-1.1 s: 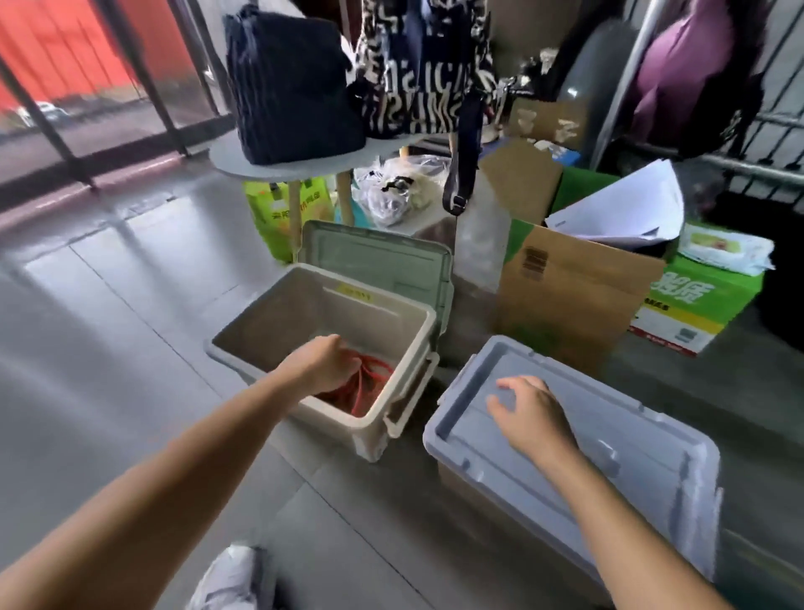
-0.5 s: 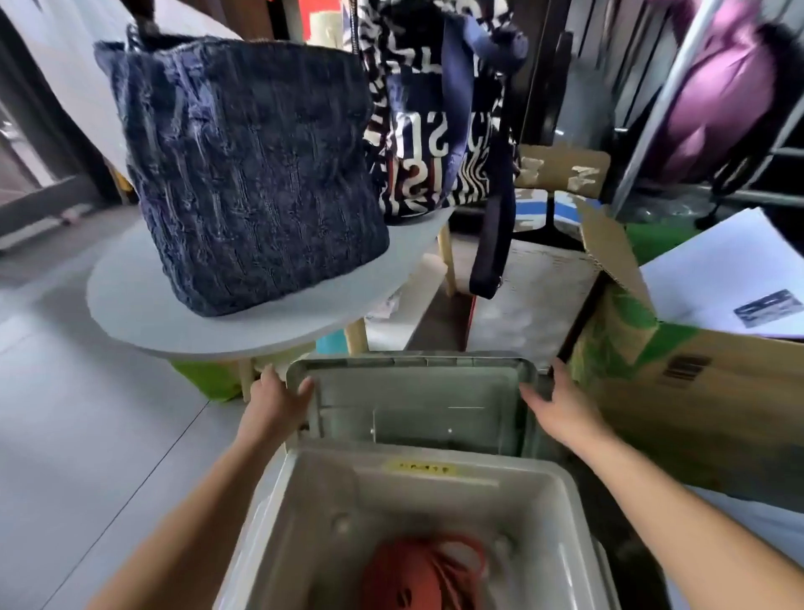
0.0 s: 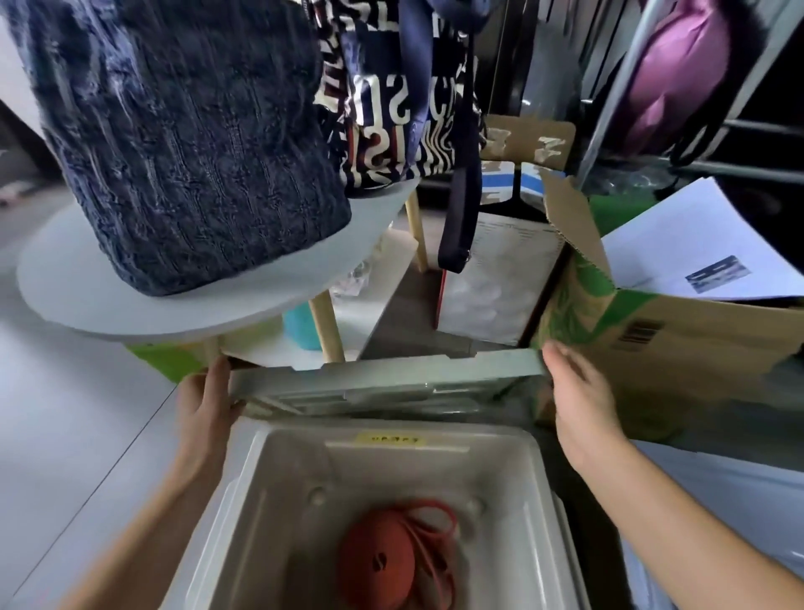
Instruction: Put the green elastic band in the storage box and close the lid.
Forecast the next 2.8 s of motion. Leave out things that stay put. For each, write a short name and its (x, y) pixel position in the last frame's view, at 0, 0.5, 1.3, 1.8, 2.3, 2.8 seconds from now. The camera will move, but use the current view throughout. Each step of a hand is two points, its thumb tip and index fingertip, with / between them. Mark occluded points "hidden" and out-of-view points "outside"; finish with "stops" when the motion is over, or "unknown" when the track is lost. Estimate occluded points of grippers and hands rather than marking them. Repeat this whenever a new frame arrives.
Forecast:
green storage box lid with white handle: (392, 381) outside (400, 598) (398, 601) (400, 596) (421, 540)
left hand: (220, 351)/(241, 370) outside/(145, 570) (243, 568)/(233, 598) (233, 570)/(196, 568) (230, 551)/(190, 582) (267, 496)/(238, 503)
right hand: (541, 339)/(540, 338) (619, 607)/(616, 593) (551, 580)/(563, 559) (546, 570)/(582, 549) (548, 569)/(572, 554) (562, 521)/(577, 510)

